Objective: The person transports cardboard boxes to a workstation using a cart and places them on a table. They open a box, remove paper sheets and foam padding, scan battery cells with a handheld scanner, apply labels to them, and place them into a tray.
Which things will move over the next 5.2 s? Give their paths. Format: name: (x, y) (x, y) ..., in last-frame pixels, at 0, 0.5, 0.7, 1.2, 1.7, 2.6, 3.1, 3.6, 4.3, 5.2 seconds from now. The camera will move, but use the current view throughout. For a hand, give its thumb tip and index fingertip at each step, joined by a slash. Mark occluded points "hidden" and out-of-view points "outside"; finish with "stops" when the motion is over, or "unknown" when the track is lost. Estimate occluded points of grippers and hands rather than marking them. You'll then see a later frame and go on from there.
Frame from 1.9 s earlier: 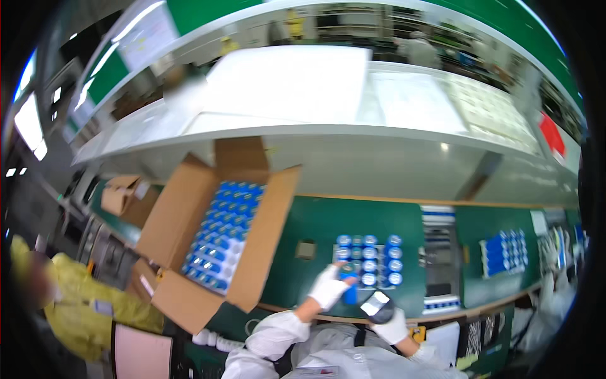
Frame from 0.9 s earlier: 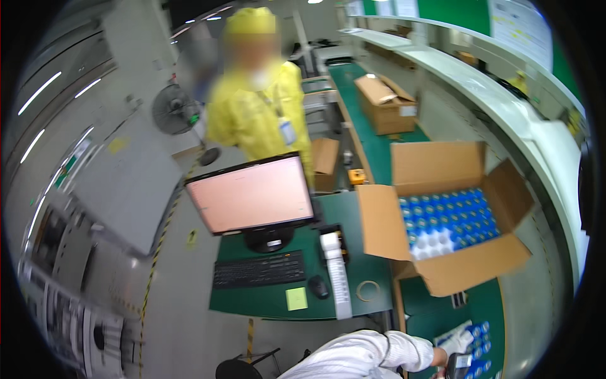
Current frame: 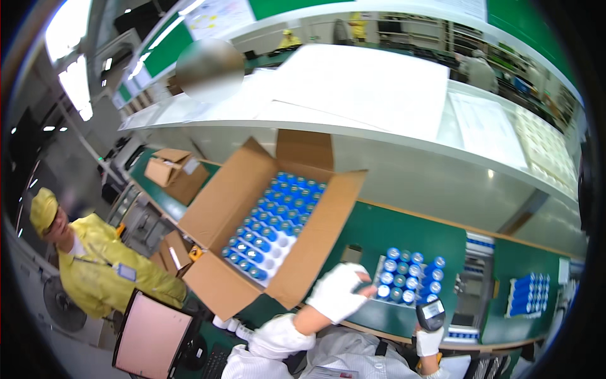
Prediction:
black handheld barcode scanner: (431, 315) (421, 304) (416, 303) (378, 311) (398, 324) (424, 330) (417, 322) (385, 310) (390, 312) (392, 316)
blue battery cell: hidden hidden hidden (326, 248) (395, 262) (419, 259) (425, 258) stops
blue battery cell: hidden hidden hidden hidden hidden hidden hidden (251, 234) (255, 226) (373, 261)
left hand: (371, 292)/(365, 280) (259, 278)/(246, 261) (254, 274)/(241, 262) (315, 217)/(329, 228) (404, 238)/(400, 245) (417, 269)/(419, 256) (419, 257)/(414, 242) (259, 235)/(249, 225) (241, 217)/(245, 213) (361, 233)/(373, 244)
right hand: (417, 323)/(423, 317) (408, 315)/(415, 309) (404, 315)/(410, 308) (371, 323)/(378, 309) (393, 334)/(402, 326) (413, 339)/(421, 331) (404, 335)/(413, 327) (378, 324)/(383, 318) (382, 323)/(388, 318) (380, 335)/(387, 323)

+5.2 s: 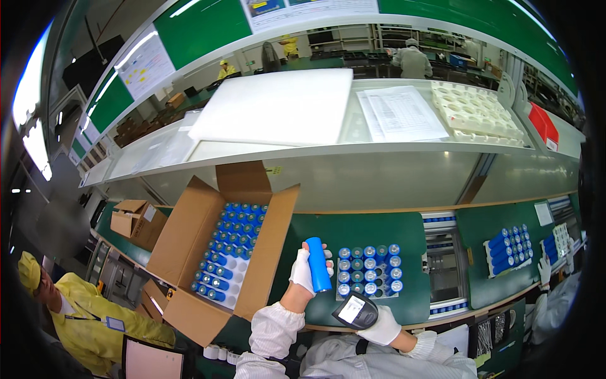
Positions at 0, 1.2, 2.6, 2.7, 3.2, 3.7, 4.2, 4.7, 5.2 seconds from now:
black handheld barcode scanner: (356, 311) (403, 313) (399, 309) (401, 308) (375, 297) (364, 299) (330, 313) (400, 306) (413, 311)
blue battery cell: (318, 264) (379, 263) (376, 262) (382, 262) stops
blue battery cell: hidden hidden hidden hidden (221, 273) (213, 267) (281, 261) (366, 275) (378, 277)
left hand: (305, 241)/(321, 250) (382, 271)/(376, 263) (380, 272)/(370, 262) (378, 272)/(368, 260) (231, 278)/(219, 268) (196, 261)/(200, 257) (274, 239)/(283, 247) (371, 261)/(365, 253) (380, 284)/(377, 271)
right hand: (350, 330)/(354, 318) (392, 326)/(396, 321) (387, 322)/(392, 317) (388, 321)/(394, 314) (367, 310)/(370, 306) (357, 314)/(359, 307) (329, 325)/(333, 310) (391, 318)/(395, 311) (402, 322)/(407, 318)

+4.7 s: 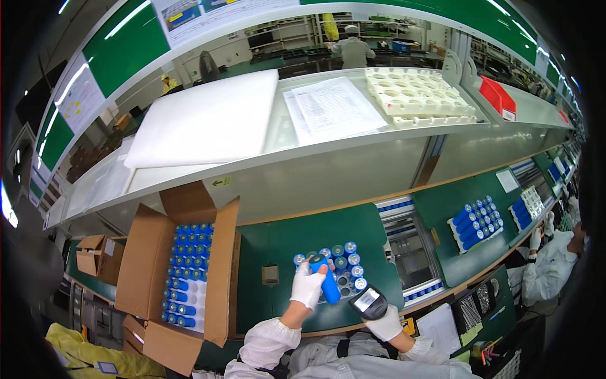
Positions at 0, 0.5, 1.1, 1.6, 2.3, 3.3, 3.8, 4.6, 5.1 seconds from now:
black handheld barcode scanner: (368, 302) (384, 304) (379, 300) (347, 296) (323, 304) (321, 334) (375, 315) (367, 248) (372, 260)
blue battery cell: (325, 279) (340, 276) (343, 275) (343, 275) (343, 275) (343, 275) (343, 275) hidden hidden
blue battery cell: hidden hidden hidden (186, 309) (180, 305) (279, 293) (344, 289) hidden hidden
left hand: (326, 265)/(319, 257) (344, 283)/(337, 271) (323, 281)/(314, 272) (195, 315)/(182, 306) (156, 299)/(169, 296) (267, 268)/(275, 274) (352, 296)/(343, 281) (359, 287)/(351, 274) (361, 290)/(359, 271)
right hand: (361, 316)/(365, 308) (375, 317)/(379, 312) (368, 311)/(374, 308) (341, 311)/(344, 302) (318, 317)/(318, 306) (321, 346)/(321, 334) (363, 332)/(368, 320) (362, 258)/(362, 262) (370, 271)/(368, 275)

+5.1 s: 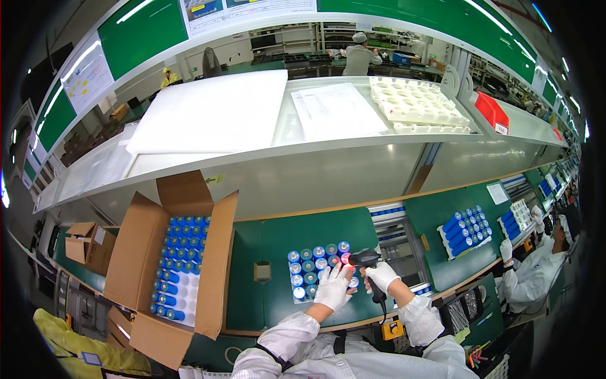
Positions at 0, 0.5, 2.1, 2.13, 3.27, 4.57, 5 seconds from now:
black handheld barcode scanner: (365, 261) (367, 272) (339, 265) (339, 264) (334, 281) (313, 287) (308, 298)
left hand: (353, 290)/(352, 270) (342, 276)/(345, 260) (326, 292)/(328, 275) (326, 292)/(328, 275) (289, 295)/(300, 281) (291, 278)/(297, 270) (274, 329)/(275, 323)
right hand: (363, 271)/(361, 275) (366, 282)/(366, 286) (338, 271)/(340, 277) (338, 272)/(340, 278) (334, 294)/(337, 297) (315, 298)/(319, 301) (314, 307)/(318, 304)

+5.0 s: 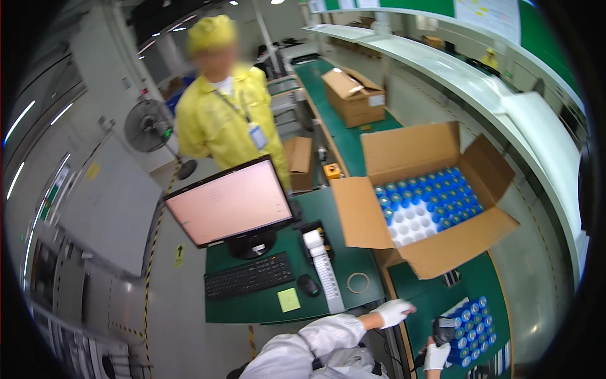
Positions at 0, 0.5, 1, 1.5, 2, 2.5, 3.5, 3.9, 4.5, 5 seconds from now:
black handheld barcode scanner: (443, 331) (372, 262) (360, 253) stops
small white barcode label: hidden hidden hidden hidden (331, 294) (340, 291) (360, 308) (370, 316) (406, 353) outside
left hand: (406, 313)/(411, 310) (293, 338)/(298, 337) (307, 330)/(311, 330) (331, 305)/(319, 296) (335, 296)/(333, 291) (339, 292)/(338, 288) (338, 309)/(338, 300) (361, 315)/(365, 310) (409, 338)/(411, 342) (459, 362)/(469, 344)
right hand: (430, 338)/(433, 339) (371, 273)/(377, 264) (349, 300)/(353, 296) (340, 297)/(343, 293) (338, 295)/(340, 290) (345, 292)/(347, 289) (348, 316)/(348, 313) (370, 322)/(372, 320) (403, 359)/(402, 358) outside

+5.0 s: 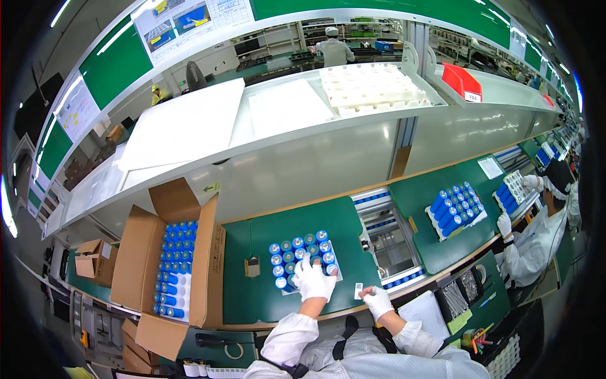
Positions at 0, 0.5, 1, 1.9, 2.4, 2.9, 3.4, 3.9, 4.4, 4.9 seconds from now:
blue battery cell: (329, 258) (329, 258) (276, 288) (267, 308) (271, 308) (273, 308) (274, 309) (280, 311) (284, 310) (299, 306)
small white barcode label: (359, 291) (367, 283) (335, 285) (280, 317) (281, 315) (283, 315) (284, 314) (288, 316) (290, 317) (306, 313)
left hand: (334, 272)/(318, 262) (333, 262)/(320, 259) (252, 274)/(270, 267) (248, 290)/(266, 288) (254, 290)/(272, 288) (256, 290)/(272, 289) (257, 292)/(274, 290) (262, 291)/(279, 291) (266, 291)/(286, 290) (294, 289)/(297, 284)
right hand: (360, 295)/(361, 296) (367, 286)/(369, 287) (337, 289)/(339, 286) (283, 320)/(286, 319) (284, 317)/(287, 317) (285, 316)/(290, 317) (289, 320)/(306, 319) (292, 335)/(312, 325) (291, 316)/(303, 318) (322, 291)/(325, 290)

